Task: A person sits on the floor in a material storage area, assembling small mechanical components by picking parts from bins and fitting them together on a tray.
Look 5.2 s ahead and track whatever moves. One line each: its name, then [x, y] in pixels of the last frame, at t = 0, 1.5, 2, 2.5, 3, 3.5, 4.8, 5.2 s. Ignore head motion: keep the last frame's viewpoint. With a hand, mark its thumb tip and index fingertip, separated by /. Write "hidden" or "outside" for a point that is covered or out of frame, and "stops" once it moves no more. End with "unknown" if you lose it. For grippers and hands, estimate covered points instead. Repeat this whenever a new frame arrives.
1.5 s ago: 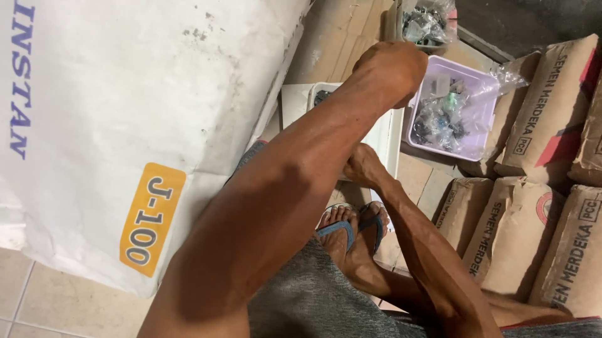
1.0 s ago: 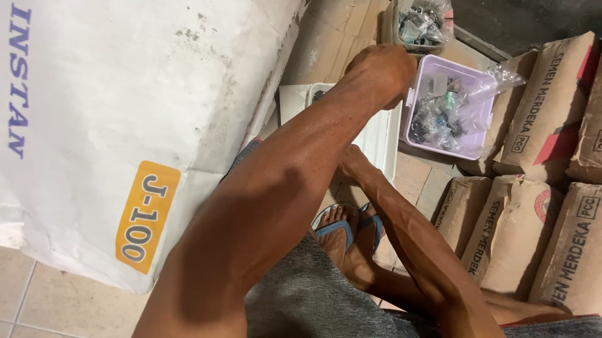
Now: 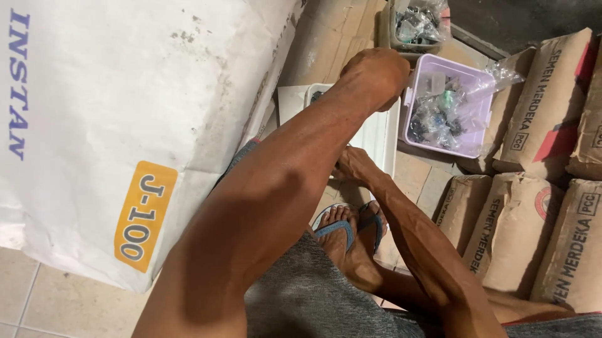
metal roofing nail with cap: hidden [410, 110] [423, 108] [413, 108] hidden hidden hidden hidden
left hand: [368, 95]/[371, 86] [389, 95]/[390, 105] [415, 100]/[415, 98] [411, 95]/[415, 100] [418, 94]/[422, 97] [414, 96]/[411, 101] [381, 104]/[384, 97] [402, 109]/[400, 108]
right hand: [331, 169]/[336, 157] [413, 116]/[412, 110] [427, 118]/[432, 110] [411, 123]/[412, 120] [416, 123]/[417, 124] [414, 121]/[423, 101] [335, 155]/[333, 151] [418, 116]/[421, 116]

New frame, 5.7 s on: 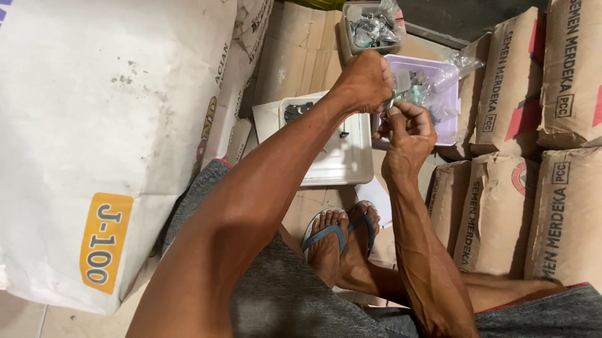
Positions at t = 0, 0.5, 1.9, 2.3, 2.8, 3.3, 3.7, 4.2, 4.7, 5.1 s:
black rubber washer: hidden hidden hidden hidden hidden hidden hidden hidden [314, 127] [338, 109]
left hand: [383, 93]/[389, 96] [383, 78]/[382, 87] [356, 100]/[360, 92] [352, 100]/[355, 89] [344, 98]/[347, 91] [352, 107]/[354, 106] [349, 99]/[347, 102] [343, 98]/[340, 81] [302, 100]/[305, 99] [320, 113]/[325, 115]
right hand: [392, 111]/[398, 105] [396, 109]/[394, 109] [356, 133]/[360, 136] [328, 144]/[326, 140] [326, 145]/[330, 148] [352, 132]/[355, 135] [338, 125]/[338, 133] [319, 141]/[321, 144] [321, 126]/[322, 126] [344, 111]/[343, 112]

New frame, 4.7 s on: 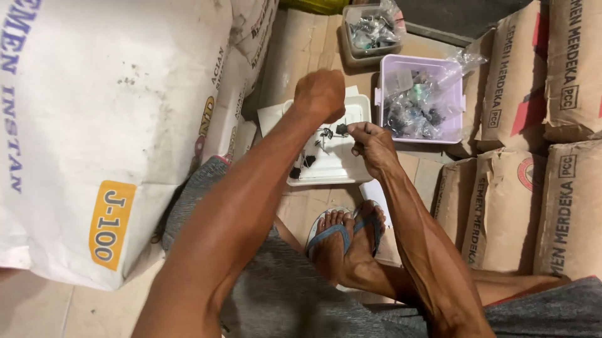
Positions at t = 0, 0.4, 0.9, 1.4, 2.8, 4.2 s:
black rubber washer: [341, 130] [367, 112] hidden hidden hidden hidden
left hand: [331, 103]/[334, 102] [348, 115]/[353, 118] [334, 112]/[335, 106] [353, 121]/[359, 120] [344, 121]/[340, 117] [328, 116]/[331, 112]
right hand: [348, 129]/[350, 129] [373, 115]/[371, 116] [363, 122]/[356, 121] [368, 127]/[363, 128] [343, 147]/[344, 146] [362, 124]/[362, 120]

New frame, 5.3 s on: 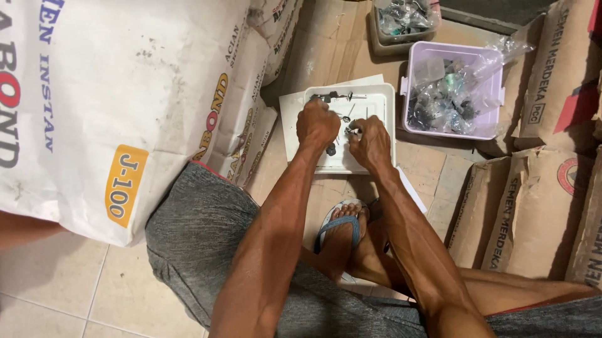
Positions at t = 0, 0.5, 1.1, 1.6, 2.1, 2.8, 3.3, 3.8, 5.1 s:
left hand: [328, 114]/[329, 110] [334, 110]/[333, 109] [351, 98]/[350, 100] [358, 107]/[357, 102] [345, 121]/[344, 123] [345, 114]/[343, 111] [342, 114]/[341, 112] [353, 105]/[353, 108] [342, 127]/[337, 128]
right hand: [350, 133]/[350, 127] [345, 140]/[347, 138] [355, 111]/[352, 109] [360, 111]/[361, 112] [361, 110]/[360, 109] [367, 133]/[366, 130] [369, 124]/[368, 125] [357, 114]/[352, 119] [359, 138]/[359, 139]

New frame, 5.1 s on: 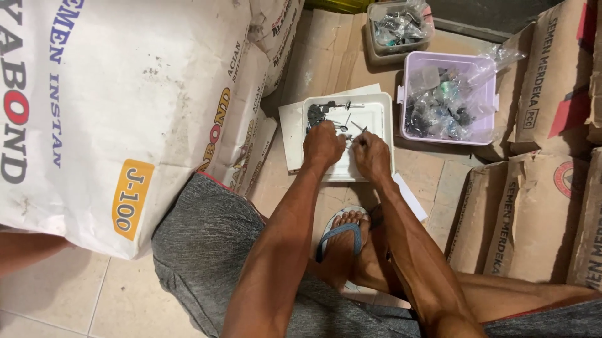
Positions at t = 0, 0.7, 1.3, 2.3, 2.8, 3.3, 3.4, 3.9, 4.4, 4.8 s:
left hand: [339, 134]/[334, 135] [351, 125]/[350, 122] [350, 130]/[353, 127] [338, 137]/[340, 126] [342, 136]/[347, 141] [348, 132]/[352, 135] [353, 126]/[356, 123] [341, 122]/[337, 121] [332, 122]/[331, 121] [330, 115]/[327, 115]
right hand: [356, 145]/[357, 145] [351, 128]/[354, 125] [360, 120]/[362, 116] [367, 135]/[365, 128] [370, 126]/[370, 118] [361, 130]/[358, 125] [360, 129]/[359, 123] [357, 145]/[354, 141] [355, 143]/[356, 142] [357, 132]/[360, 132]

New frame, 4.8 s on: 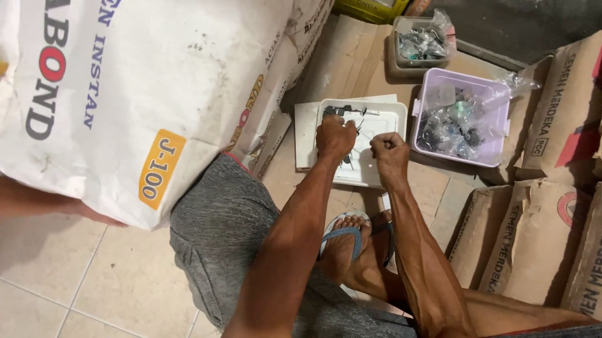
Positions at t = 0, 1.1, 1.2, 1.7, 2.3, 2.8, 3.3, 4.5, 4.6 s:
left hand: [349, 123]/[344, 122] [368, 138]/[368, 137] [365, 141]/[362, 141] [356, 111]/[355, 114] [378, 133]/[384, 135] [373, 132]/[374, 136] [385, 124]/[378, 126] [350, 113]/[345, 115] [352, 111]/[347, 111]
right hand: [373, 142]/[376, 142] [375, 133]/[376, 130] [382, 132]/[381, 129] [364, 143]/[364, 135] [401, 123]/[398, 118] [394, 133]/[390, 130] [385, 131]/[390, 118] [375, 125]/[373, 122] [372, 123]/[371, 123]

